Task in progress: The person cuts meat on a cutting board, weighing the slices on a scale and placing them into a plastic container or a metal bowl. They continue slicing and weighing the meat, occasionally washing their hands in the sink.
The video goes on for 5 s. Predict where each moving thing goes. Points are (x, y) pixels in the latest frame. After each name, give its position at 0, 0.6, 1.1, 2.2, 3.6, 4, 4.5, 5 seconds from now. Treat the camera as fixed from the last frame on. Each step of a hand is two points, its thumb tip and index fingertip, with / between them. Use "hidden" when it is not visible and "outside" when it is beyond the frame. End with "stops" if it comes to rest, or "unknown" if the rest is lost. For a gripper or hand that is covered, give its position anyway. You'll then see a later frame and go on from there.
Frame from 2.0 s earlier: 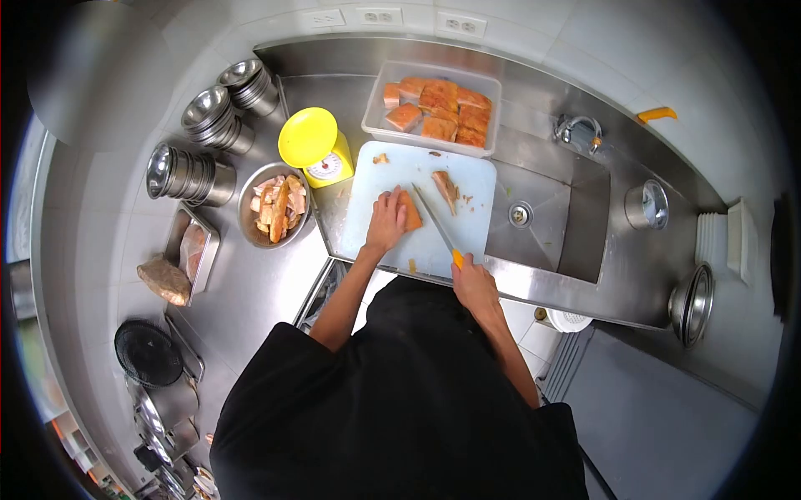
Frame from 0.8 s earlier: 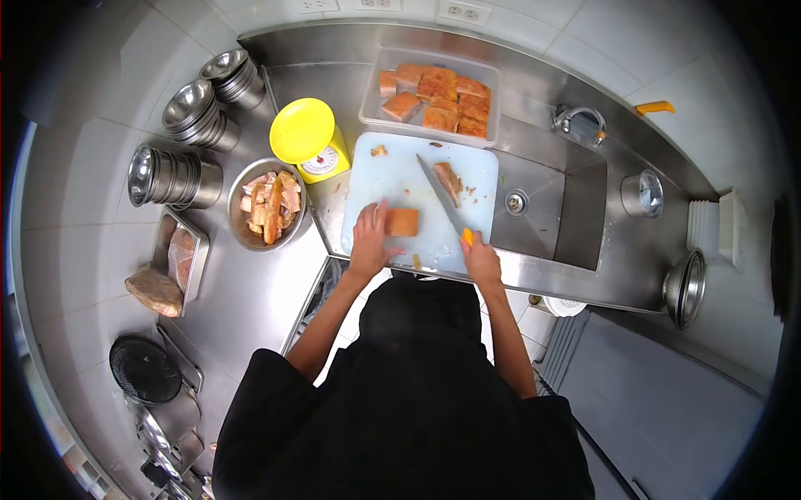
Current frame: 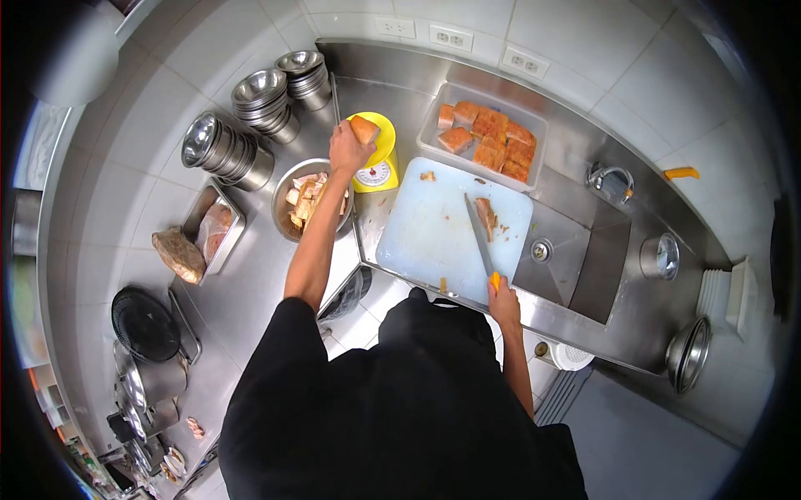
knife with orange handle: (483, 246) (484, 248) (482, 249) (471, 234) (482, 246) (479, 241) (481, 245) (481, 249)
block of pork with browned skin: (362, 130) (363, 129) (400, 180) (440, 263) (442, 260) (438, 253) stops
left hand: (373, 144)/(349, 125) (376, 141)/(348, 121) (414, 188)/(407, 177) (463, 268)/(455, 258) (471, 277)/(460, 264) (464, 272)/(465, 257) (462, 276)/(466, 262) (466, 280)/(472, 262)
right hand: (490, 285)/(500, 283) (496, 287)/(506, 285) (495, 280)/(503, 271) (491, 251)/(492, 241) (496, 265)/(502, 260) (492, 257)/(499, 254) (493, 262)/(500, 257) (493, 269)/(500, 262)

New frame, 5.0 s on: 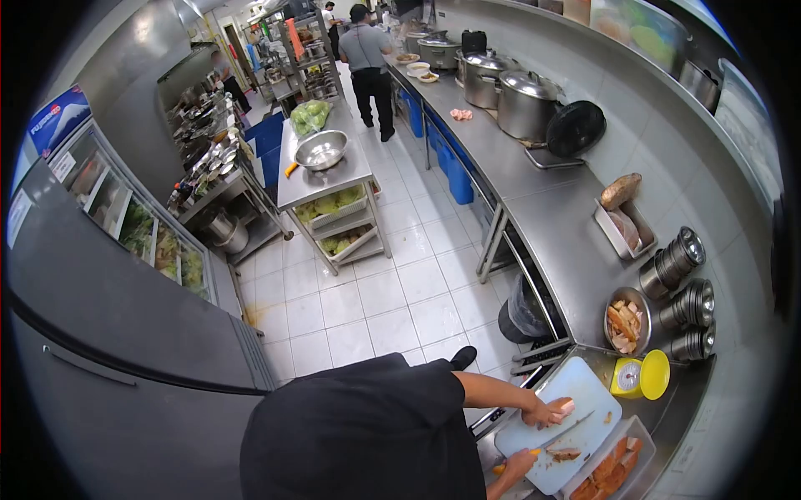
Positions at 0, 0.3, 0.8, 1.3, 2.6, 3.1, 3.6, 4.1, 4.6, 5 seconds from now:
knife with orange handle: (548, 442) (548, 444) (546, 445) (552, 441) (566, 430) (560, 435) (562, 428) (531, 473) (544, 471) (552, 456)
block of pork with browned skin: (558, 409) (561, 407) (560, 416) (564, 416) (562, 422) (561, 423) (558, 423) (561, 419) (592, 405) (664, 374)
left hand: (526, 423)/(536, 433) (538, 417)/(556, 429) (550, 429)/(575, 412) (562, 430)/(581, 393) (575, 417)/(574, 414) (575, 415)/(574, 412) (572, 412)/(570, 408) (556, 423)/(564, 411) (595, 413)/(590, 406) (659, 384)/(666, 366)
right hand: (528, 447)/(526, 455) (526, 451)/(527, 458) (526, 450)/(527, 456) (529, 454)/(530, 461) (550, 443)/(548, 453) (545, 448)/(541, 459) (544, 442)/(540, 452) (517, 478)/(505, 485) (532, 477)/(518, 483) (538, 459)/(524, 465)

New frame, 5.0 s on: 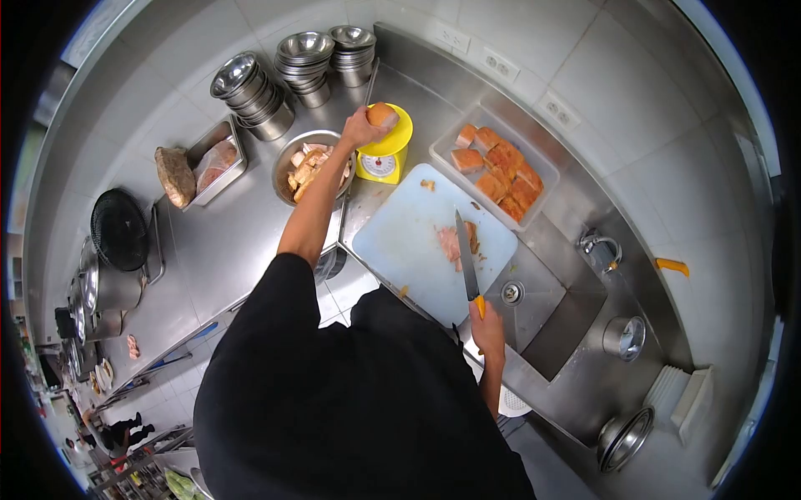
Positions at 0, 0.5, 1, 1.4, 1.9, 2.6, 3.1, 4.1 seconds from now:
knife with orange handle: (471, 275) (460, 278) (453, 274) (444, 263) (426, 253) stops
block of pork with browned skin: (380, 117) (384, 121) (392, 122) (471, 139) (511, 155) (539, 172) stops
pale pink meat slice: (448, 242) (448, 242) (448, 242) (448, 242) (448, 242) (448, 242) (450, 235) (324, 179)
browned meat trimming: (472, 236) (472, 236) (472, 236) (472, 236) (472, 236) (472, 236) (459, 227) (333, 164)
left hand: (392, 130)/(370, 114) (392, 135)/(370, 111) (404, 125)/(385, 119) (478, 143)/(465, 130) (505, 167)/(519, 144) (485, 191)/(493, 182) (321, 215)/(317, 220) (314, 205)/(305, 201)
right hand: (473, 304)/(480, 310) (459, 309)/(466, 316) (454, 308)/(462, 315) (449, 294)/(458, 297) (431, 279)/(444, 268) (467, 256)/(495, 241) (445, 237)/(464, 219) (416, 260)/(417, 254)

